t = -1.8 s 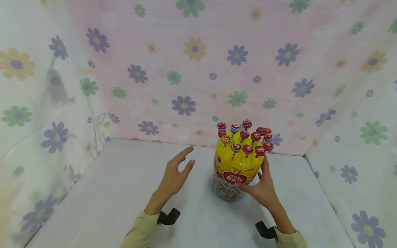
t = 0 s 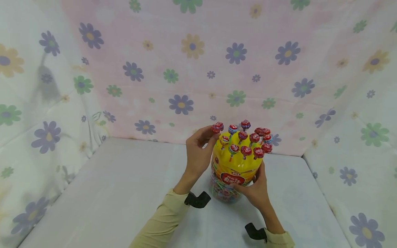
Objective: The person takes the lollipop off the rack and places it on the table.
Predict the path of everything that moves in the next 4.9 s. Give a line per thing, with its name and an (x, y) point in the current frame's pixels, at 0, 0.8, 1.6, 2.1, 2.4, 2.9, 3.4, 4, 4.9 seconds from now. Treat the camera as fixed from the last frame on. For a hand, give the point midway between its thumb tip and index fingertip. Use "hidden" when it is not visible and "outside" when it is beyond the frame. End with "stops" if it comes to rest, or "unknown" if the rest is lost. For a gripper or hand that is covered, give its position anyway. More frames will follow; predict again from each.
red lollipop with green stick: (216, 132) (196, 151) (187, 166) (187, 164) (189, 164) stops
left hand: (213, 132) (194, 151) (185, 165) (185, 164) (187, 163) (184, 163) (193, 143) (204, 130) (215, 130)

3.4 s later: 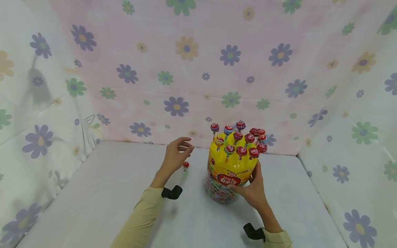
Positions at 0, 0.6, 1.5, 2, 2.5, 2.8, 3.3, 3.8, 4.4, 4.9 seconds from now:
purple lollipop with red stick: (215, 130) (215, 130) (215, 131) (216, 125) (193, 142) (182, 158) (176, 167) stops
left hand: (189, 144) (200, 131) (210, 131) (212, 124) (190, 140) (179, 156) (174, 165) (174, 165) (178, 159) (196, 146)

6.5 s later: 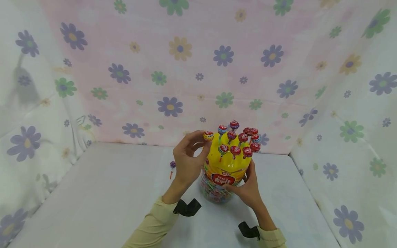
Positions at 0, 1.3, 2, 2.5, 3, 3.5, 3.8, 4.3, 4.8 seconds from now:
yellow lollipop: (208, 138) (170, 168) (166, 167) stops
left hand: (203, 139) (166, 166) (163, 165) (162, 165) (174, 164) (192, 151) (202, 140) (213, 133) (218, 132)

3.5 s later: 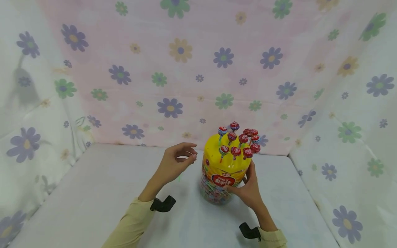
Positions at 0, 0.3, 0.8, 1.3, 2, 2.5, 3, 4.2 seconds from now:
blue lollipop: (222, 134) (222, 134) (222, 134) (223, 133) (206, 135) (189, 146) (175, 158) (159, 168)
left hand: (193, 152) (202, 140) (214, 134) (219, 133) (203, 133) (187, 144) (172, 156) (155, 167)

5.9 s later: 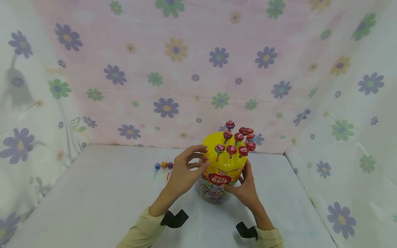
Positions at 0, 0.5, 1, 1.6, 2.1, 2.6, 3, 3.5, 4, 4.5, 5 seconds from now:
green lollipop with red stick: (219, 151) (220, 150) (220, 150) (211, 151) (197, 158) (183, 167) (160, 172) (148, 176) (149, 168) stops
left hand: (204, 156) (214, 150) (215, 149) (206, 150) (194, 158) (180, 166) (157, 170) (145, 173) (145, 166) (145, 167) (153, 164)

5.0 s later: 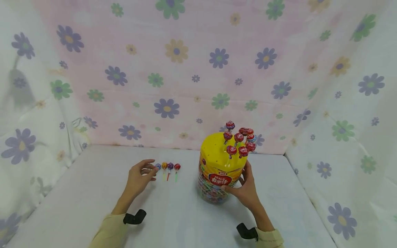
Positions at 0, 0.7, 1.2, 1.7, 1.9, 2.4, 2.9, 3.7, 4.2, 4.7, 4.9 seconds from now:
dark pink lollipop with yellow stick: (228, 138) (228, 138) (228, 138) (226, 135) (218, 132) (195, 151) (173, 171) (137, 167) (143, 169) stops
left hand: (154, 165) (199, 152) (216, 137) (222, 135) (215, 132) (191, 150) (170, 169) (134, 166) (139, 168) stops

